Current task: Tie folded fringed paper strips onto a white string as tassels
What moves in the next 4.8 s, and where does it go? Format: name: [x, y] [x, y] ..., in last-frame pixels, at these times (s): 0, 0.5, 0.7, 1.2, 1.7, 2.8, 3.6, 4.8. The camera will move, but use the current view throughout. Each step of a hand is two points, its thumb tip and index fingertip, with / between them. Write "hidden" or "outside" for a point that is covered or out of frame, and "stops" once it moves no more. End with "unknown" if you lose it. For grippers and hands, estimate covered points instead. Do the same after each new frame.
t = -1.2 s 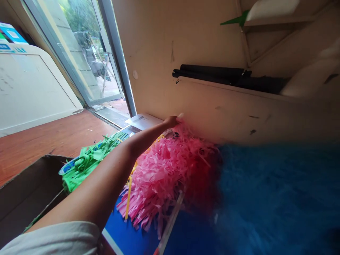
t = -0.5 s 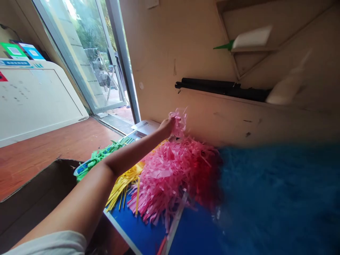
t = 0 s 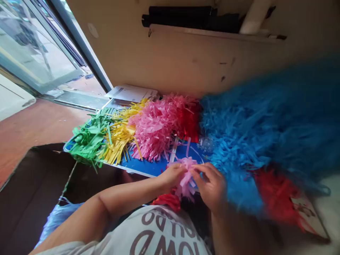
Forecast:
pink fringed paper strip: [187, 177] [176, 176] [178, 172] [180, 172] [173, 188] [170, 189] [172, 186] [172, 187]
thin white string: [198, 154] [181, 162] [184, 159] [187, 158] [184, 161] [186, 161] [181, 168] [186, 167]
left hand: [192, 167]/[191, 173] [182, 175]/[181, 172] [181, 172]/[180, 169] [182, 170]/[184, 170] [184, 175]/[182, 176] [183, 174]/[183, 173] [180, 170]/[180, 170] [180, 168]/[179, 168]
right hand: [195, 172]/[195, 169] [182, 171]/[182, 175] [183, 169]/[184, 172] [187, 168]/[184, 169] [184, 172]/[181, 172] [186, 171]/[184, 171] [182, 168]/[182, 169] [192, 169]/[191, 171]

